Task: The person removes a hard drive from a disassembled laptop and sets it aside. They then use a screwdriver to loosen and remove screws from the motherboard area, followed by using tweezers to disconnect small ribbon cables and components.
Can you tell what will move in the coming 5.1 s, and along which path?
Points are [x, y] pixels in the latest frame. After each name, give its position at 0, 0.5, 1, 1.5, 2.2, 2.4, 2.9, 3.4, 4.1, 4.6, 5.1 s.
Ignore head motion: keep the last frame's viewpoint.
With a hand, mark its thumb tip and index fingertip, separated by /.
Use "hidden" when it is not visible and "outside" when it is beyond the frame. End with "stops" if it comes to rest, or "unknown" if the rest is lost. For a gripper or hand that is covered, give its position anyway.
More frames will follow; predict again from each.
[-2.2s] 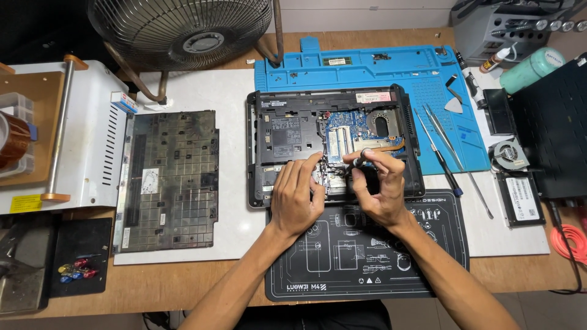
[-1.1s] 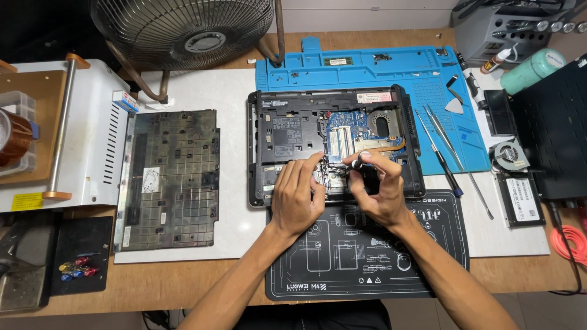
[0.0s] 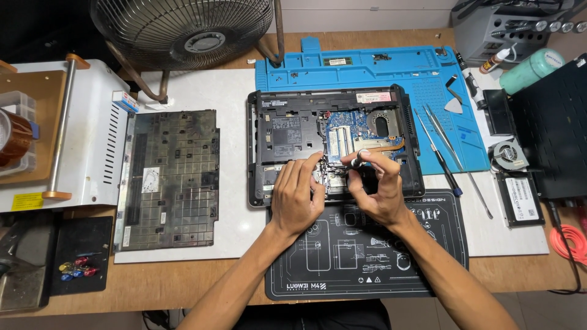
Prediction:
black precision screwdriver with silver cap: [353, 165] [352, 165] [353, 165] [351, 165] [352, 166] [352, 166] [350, 166] [351, 165] [349, 168] [351, 166] [370, 153]
right hand: [349, 170]/[362, 156] [345, 175]/[356, 163] [347, 175]/[362, 161] [346, 172]/[359, 156] [344, 175]/[356, 163] [343, 175]/[356, 164] [344, 173]/[357, 159] [346, 175]/[357, 162] [345, 178]/[355, 164] [347, 177]/[356, 159] [362, 164]/[368, 142]

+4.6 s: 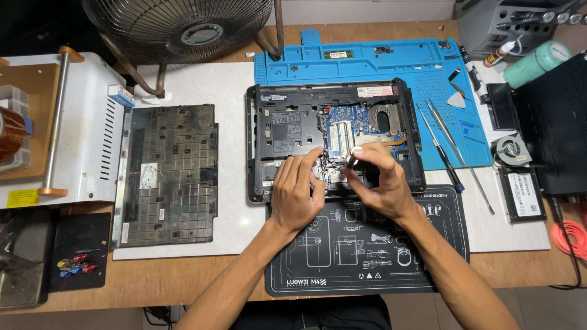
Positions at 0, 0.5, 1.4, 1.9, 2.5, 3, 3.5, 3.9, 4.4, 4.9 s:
black precision screwdriver with silver cap: [352, 160] [372, 148] [325, 60] [328, 60] [388, 116] [377, 150] [375, 150] [386, 150] stops
left hand: [309, 175]/[321, 151] [308, 175]/[320, 151] [312, 177]/[320, 153] [313, 177]/[320, 153] [312, 178]/[324, 152] [320, 190]/[345, 180] [317, 181]/[340, 168] [325, 184]/[341, 168] [324, 186]/[336, 177] [323, 183]/[338, 169]
right hand: [348, 172]/[358, 154] [363, 159]/[369, 136] [347, 71]/[332, 65] [342, 74]/[330, 66] [373, 124]/[384, 108] [362, 158]/[400, 143] [361, 159]/[401, 144] [371, 157]/[413, 145] [374, 155]/[421, 145] [372, 156]/[418, 146]

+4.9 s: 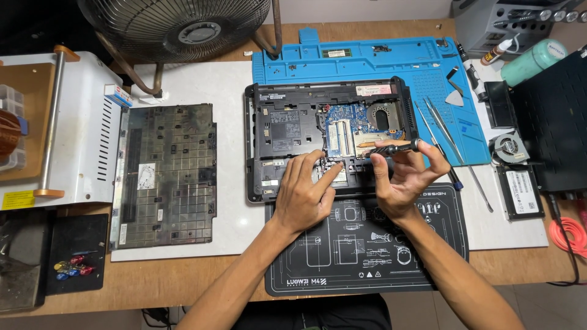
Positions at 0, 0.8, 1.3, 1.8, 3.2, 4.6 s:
black precision screwdriver with silver cap: [389, 148] [387, 152] [354, 159] [347, 161] stops
left hand: [323, 182]/[338, 169] [321, 182]/[337, 166] [312, 177]/[331, 164] [314, 177]/[329, 165] [315, 178]/[329, 165] [313, 182]/[328, 183]
right hand: [373, 155]/[419, 145] [373, 158]/[417, 149] [344, 170]/[369, 153] [338, 170]/[358, 153] [338, 170]/[352, 156] [334, 169]/[349, 153]

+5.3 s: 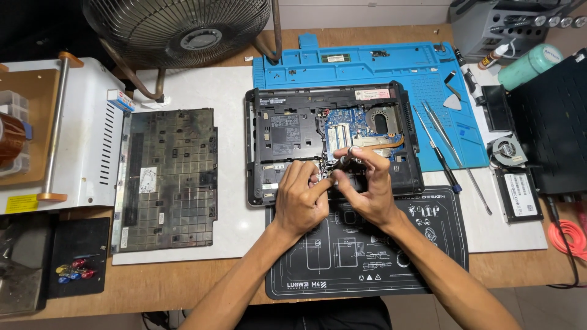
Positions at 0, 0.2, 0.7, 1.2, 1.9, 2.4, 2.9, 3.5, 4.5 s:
black precision screwdriver with silver cap: [346, 159] [346, 158] [344, 162] [351, 160] [392, 160] [378, 98] [336, 65] [332, 70] [327, 71]
right hand: [334, 172]/[353, 151] [337, 171]/[353, 150] [335, 173]/[352, 153] [341, 172]/[365, 149] [378, 160]/[395, 157] [366, 104]/[372, 95] [343, 78]/[340, 70] [337, 82]/[336, 74] [338, 82]/[332, 73]

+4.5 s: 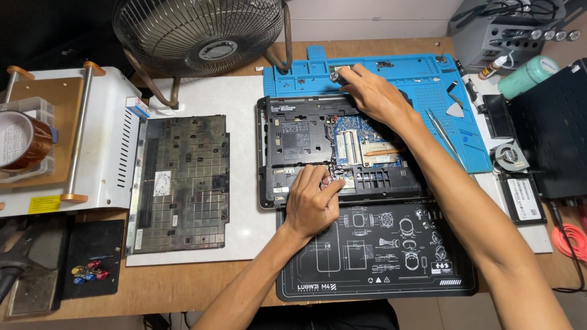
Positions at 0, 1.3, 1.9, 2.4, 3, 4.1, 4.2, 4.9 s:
black precision screwdriver with silver cap: [337, 78] [363, 190] [352, 184] [353, 184] [352, 183] [363, 188] [364, 193] [400, 191]
small wireless card with white label: [348, 182] [348, 182] [344, 180] [345, 180] [344, 179] [346, 176] [347, 179] [382, 162]
left hand: [327, 188]/[341, 184] [326, 187]/[342, 183] [337, 180]/[337, 177] [338, 178]/[337, 179] [339, 179]/[337, 177] [334, 177]/[330, 184] [333, 176]/[331, 186] [317, 122]/[342, 96]
right hand: [347, 88]/[341, 79] [354, 182]/[357, 180] [356, 182]/[357, 179] [359, 181]/[358, 180] [358, 180]/[356, 179] [348, 184]/[348, 166] [349, 189]/[350, 171] [380, 172]/[391, 157]

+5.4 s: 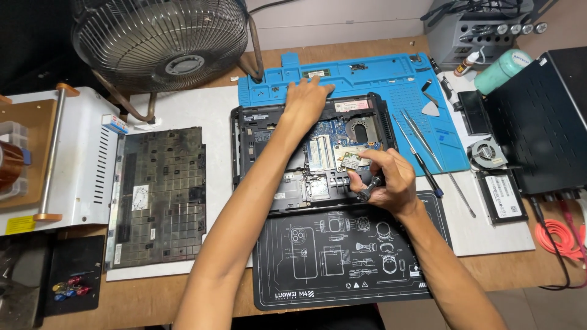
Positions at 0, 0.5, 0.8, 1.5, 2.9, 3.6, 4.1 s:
black precision screwdriver with silver cap: [369, 189] [369, 188] [367, 187] [370, 112] [361, 96] [411, 108] [429, 106]
small wireless card with white label: [351, 161] [351, 161] [350, 158] [348, 102] [331, 85] stops
left hand: [318, 93]/[332, 91] [312, 96]/[326, 88] [303, 110]/[311, 93] [311, 117]/[305, 102] stops
right hand: [351, 172]/[360, 154] [350, 171]/[360, 154] [349, 168]/[359, 151] [357, 115]/[361, 101] [360, 104]/[352, 94] [401, 112]/[408, 100] [434, 111]/[429, 107]

